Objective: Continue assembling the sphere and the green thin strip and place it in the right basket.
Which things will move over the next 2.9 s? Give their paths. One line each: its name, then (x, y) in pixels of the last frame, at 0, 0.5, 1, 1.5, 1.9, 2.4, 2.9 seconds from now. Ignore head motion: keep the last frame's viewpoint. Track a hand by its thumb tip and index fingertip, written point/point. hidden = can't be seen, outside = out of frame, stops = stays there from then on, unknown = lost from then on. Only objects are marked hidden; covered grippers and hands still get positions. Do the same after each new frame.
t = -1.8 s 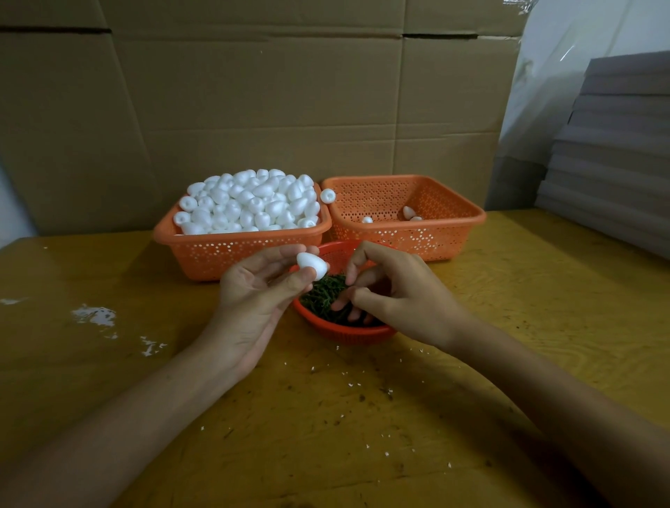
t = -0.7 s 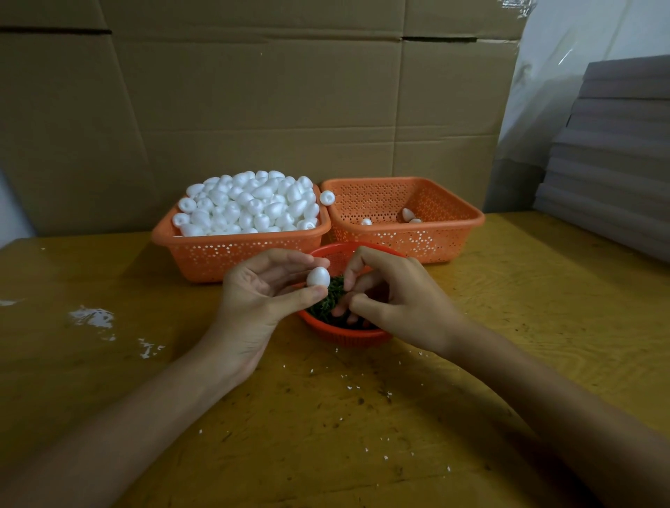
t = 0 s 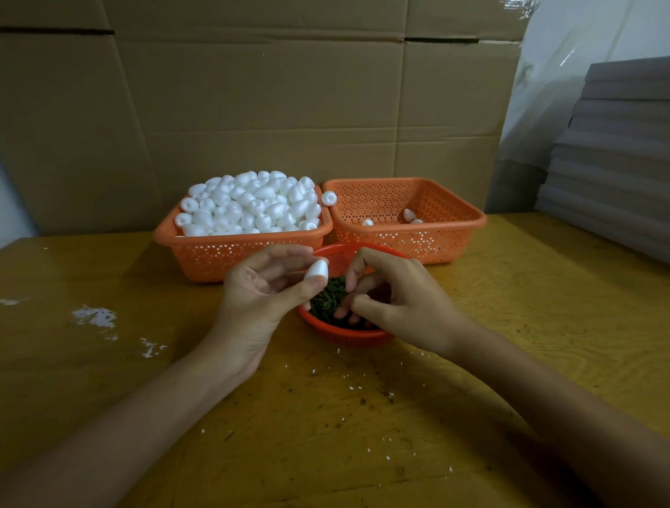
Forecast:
white foam egg-shaped ball: (317, 271) (314, 265) (317, 271) (326, 285) (327, 279) (330, 281) (333, 285)
thin green strip: hidden hidden (334, 292) (346, 281) (341, 287) hidden hidden
left hand: (323, 282)/(311, 251) (309, 266)/(311, 241) (311, 269)/(310, 254) (331, 287)/(325, 268) (331, 283)/(316, 253) (324, 291)/(314, 253) (329, 299)/(317, 265)
right hand: (354, 299)/(355, 289) (352, 297)/(352, 289) (346, 296)/(351, 289) (343, 294)/(363, 282) (341, 295)/(356, 280) (338, 303)/(353, 283) (336, 301)/(351, 283)

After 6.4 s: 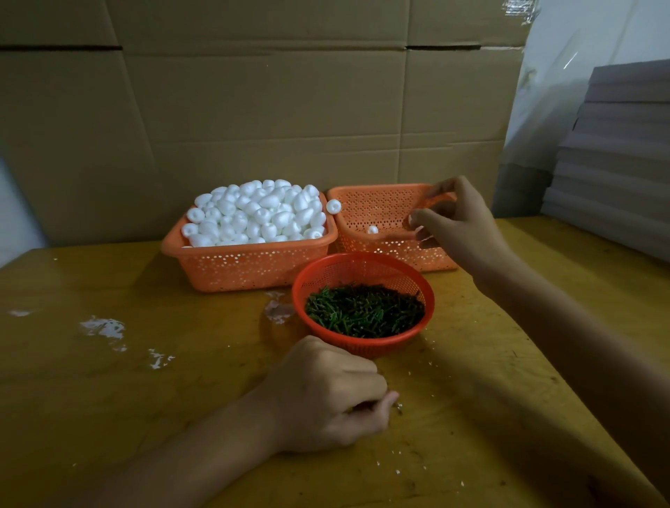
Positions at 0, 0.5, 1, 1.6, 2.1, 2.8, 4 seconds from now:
white foam egg-shaped ball: hidden hidden hidden hidden hidden (296, 232) (290, 273)
right hand: (412, 214)/(423, 199) (356, 337)/(328, 303) (347, 337)/(333, 305) (350, 333)/(335, 302) (350, 334)/(334, 302) (367, 305)/(363, 300) (337, 315)/(341, 309)

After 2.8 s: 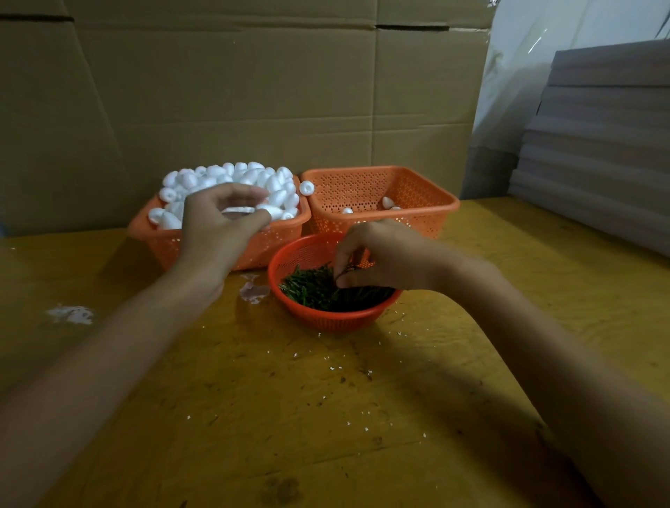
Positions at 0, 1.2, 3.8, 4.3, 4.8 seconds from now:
white foam egg-shaped ball: (268, 212) (262, 251) (270, 263) (271, 260) (268, 253)
left hand: (271, 214)/(267, 196) (262, 254)/(269, 232) (275, 274)/(275, 253) (279, 266)/(284, 262) (268, 256)/(278, 238)
right hand: (340, 281)/(336, 277) (311, 292)/(314, 286) stops

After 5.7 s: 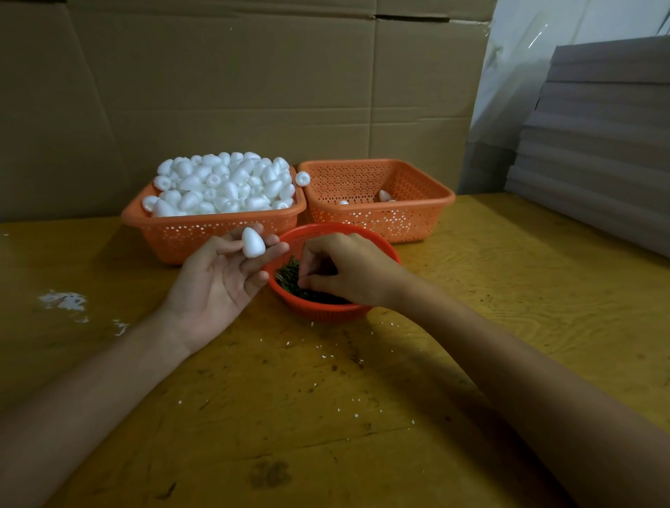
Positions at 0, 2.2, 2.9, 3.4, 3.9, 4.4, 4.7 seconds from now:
white foam egg-shaped ball: (252, 242) (264, 252) (256, 240) (258, 243) (252, 242) (262, 245) (261, 244)
thin green strip: hidden hidden hidden (297, 255) (293, 244) (283, 245) (282, 241)
left hand: (247, 239)/(262, 225) (265, 260)/(265, 235) (249, 233)/(263, 210) (251, 233)/(255, 225) (242, 233)/(236, 230) (257, 247)/(254, 234) (257, 248)/(254, 232)
right hand: (305, 282)/(308, 275) (307, 282)/(306, 276) (307, 272)/(301, 261) (309, 260)/(307, 259) (308, 247)/(306, 241) (299, 244)/(299, 237) (300, 239)/(298, 234)

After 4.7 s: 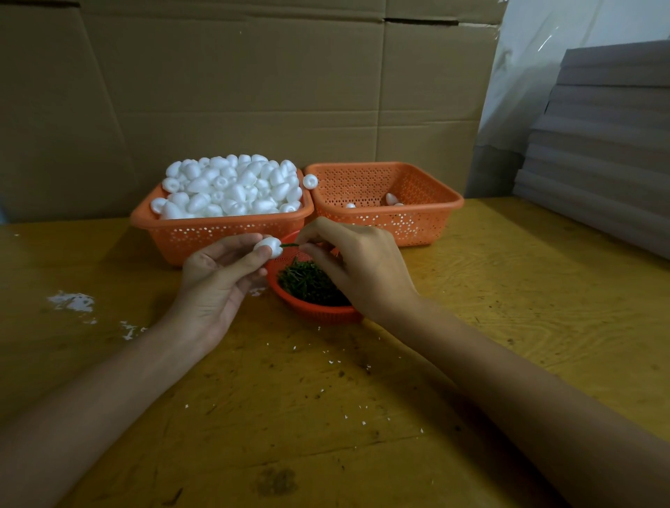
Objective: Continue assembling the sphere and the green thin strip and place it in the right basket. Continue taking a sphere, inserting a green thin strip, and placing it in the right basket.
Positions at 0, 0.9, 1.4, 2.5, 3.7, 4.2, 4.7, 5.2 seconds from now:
white foam egg-shaped ball: (269, 247) (278, 254) (285, 255) (419, 179) hidden hidden hidden hidden
thin green strip: (290, 245) hidden hidden (416, 193) hidden hidden hidden hidden
left hand: (265, 251)/(262, 236) (281, 261)/(263, 242) (285, 257)/(278, 234) (273, 257)/(296, 270) (294, 263)/(299, 279) (262, 202)/(275, 196) (268, 202)/(261, 183) (257, 200)/(237, 167)
right hand: (308, 243)/(306, 238) (300, 264)/(310, 250) (298, 272)/(303, 241) (409, 198)/(421, 198) (316, 293)/(309, 277) (315, 293)/(310, 279) (314, 293)/(311, 279) (321, 295)/(320, 282)

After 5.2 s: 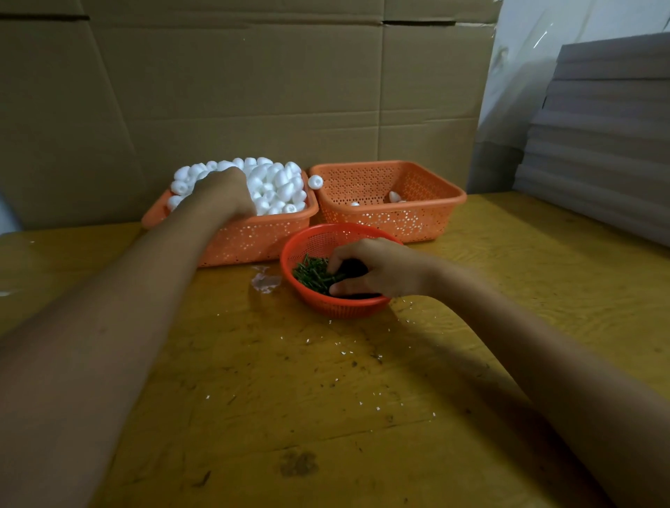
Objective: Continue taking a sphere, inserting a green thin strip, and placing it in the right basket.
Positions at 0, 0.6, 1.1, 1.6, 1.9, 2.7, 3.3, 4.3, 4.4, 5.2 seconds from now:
white foam egg-shaped ball: hidden (249, 184) (309, 205) (296, 233) (292, 240) (290, 248) (301, 253) (304, 252) (305, 253) (315, 263)
thin green strip: hidden hidden (336, 250) (330, 242) (326, 249) (316, 257) (317, 258) hidden hidden hidden
left hand: (265, 201)/(244, 170) (255, 198)/(254, 184) (304, 204)/(312, 186) (290, 230)/(292, 221) (286, 236)/(284, 230) (283, 244)/(279, 238) (296, 254)/(290, 245) (295, 256)/(290, 238) (297, 257)/(292, 239) (305, 259)/(305, 251)
right hand: (331, 290)/(329, 277) (338, 257)/(330, 259) (335, 255)/(333, 260) (332, 251)/(329, 256) (329, 259)/(332, 261) (321, 261)/(322, 264) (316, 263)/(318, 261) (314, 271)/(326, 240) (316, 270)/(323, 242) (311, 283)/(311, 249)

